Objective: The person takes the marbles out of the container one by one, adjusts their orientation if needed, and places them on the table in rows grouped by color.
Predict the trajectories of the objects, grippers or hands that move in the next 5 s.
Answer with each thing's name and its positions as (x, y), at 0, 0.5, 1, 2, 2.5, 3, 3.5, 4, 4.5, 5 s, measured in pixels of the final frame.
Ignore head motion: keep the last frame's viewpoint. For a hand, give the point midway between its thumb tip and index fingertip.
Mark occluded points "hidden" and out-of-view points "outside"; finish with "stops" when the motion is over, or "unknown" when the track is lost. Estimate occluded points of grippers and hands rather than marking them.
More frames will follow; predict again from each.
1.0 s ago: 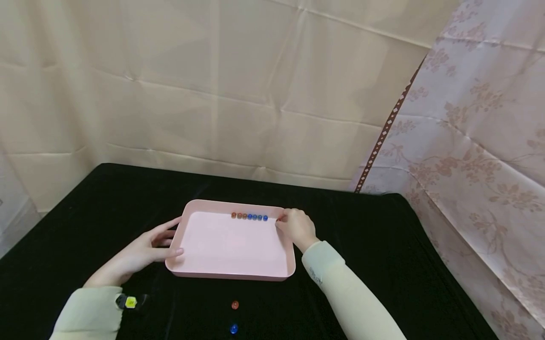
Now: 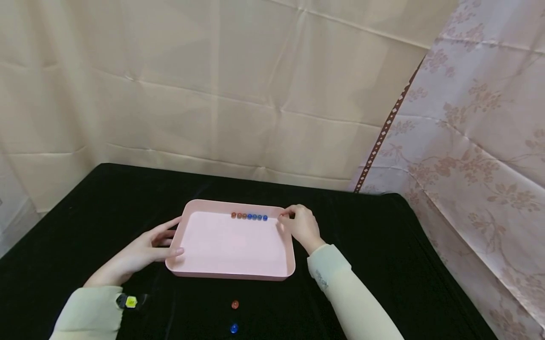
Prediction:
amber brown glass marble: (280, 215) (286, 213) (290, 216) (281, 233) (276, 249) (276, 257) (273, 268) (268, 276) (266, 282) (263, 286)
right hand: (281, 217) (288, 212) (290, 216) (282, 233) (277, 249) (277, 258) (274, 270) (269, 277) (266, 283) (263, 287)

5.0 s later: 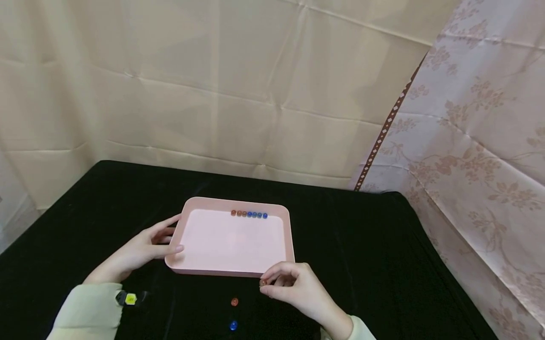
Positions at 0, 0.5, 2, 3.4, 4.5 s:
amber brown glass marble: (262, 283) (260, 292) (253, 302) stops
right hand: (262, 285) (259, 293) (253, 306) (250, 304) (255, 293)

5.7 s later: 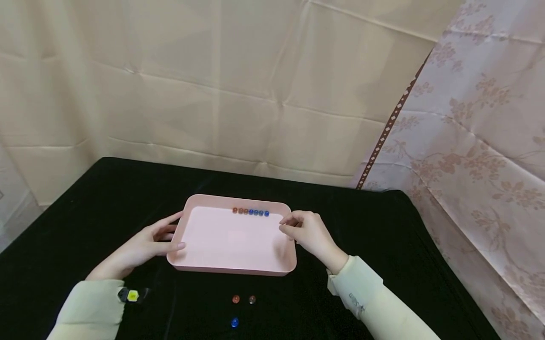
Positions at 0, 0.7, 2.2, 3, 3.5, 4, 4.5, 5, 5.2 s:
right hand: (281, 227) (277, 212) (265, 213) (267, 213) (265, 215) (266, 216) (268, 212) (267, 207) (269, 205)

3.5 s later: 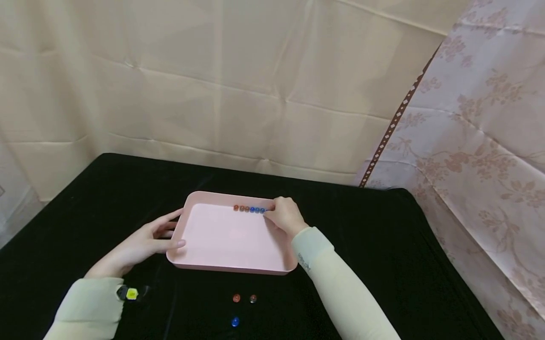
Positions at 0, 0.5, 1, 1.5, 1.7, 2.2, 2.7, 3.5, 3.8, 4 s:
blue glass marble: (267, 211) (267, 211) (267, 209) (268, 204) (271, 202) (276, 214) (277, 224) (278, 243) (276, 254) (277, 264)
right hand: (266, 213) (267, 214) (269, 210) (268, 205) (270, 204) (275, 214) (277, 225) (279, 244) (277, 256) (278, 264)

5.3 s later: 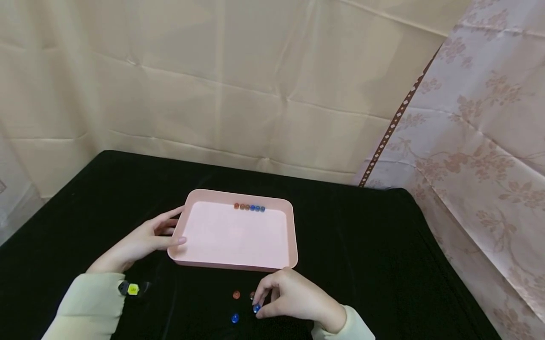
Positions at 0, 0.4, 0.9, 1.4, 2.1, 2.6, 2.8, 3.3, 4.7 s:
right hand: (256, 311) (254, 319) (253, 320) (252, 322) (252, 320) (253, 294) (258, 283) (267, 252) (263, 204)

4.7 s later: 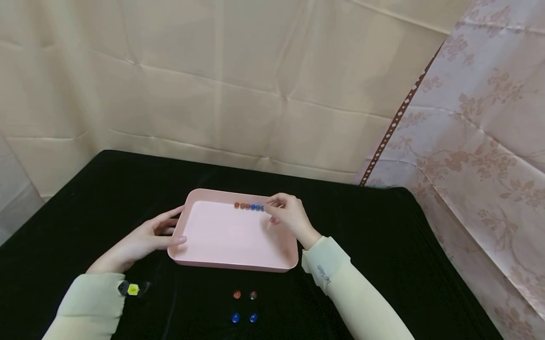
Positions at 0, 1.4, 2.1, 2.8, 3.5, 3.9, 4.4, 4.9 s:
blue-green glass marble: (262, 208) (263, 209) (265, 211) (265, 213) (266, 214) (266, 213) (269, 210) (281, 216)
right hand: (266, 205) (262, 212) (264, 213) (264, 218) (263, 218) (262, 216) (265, 211) (280, 216)

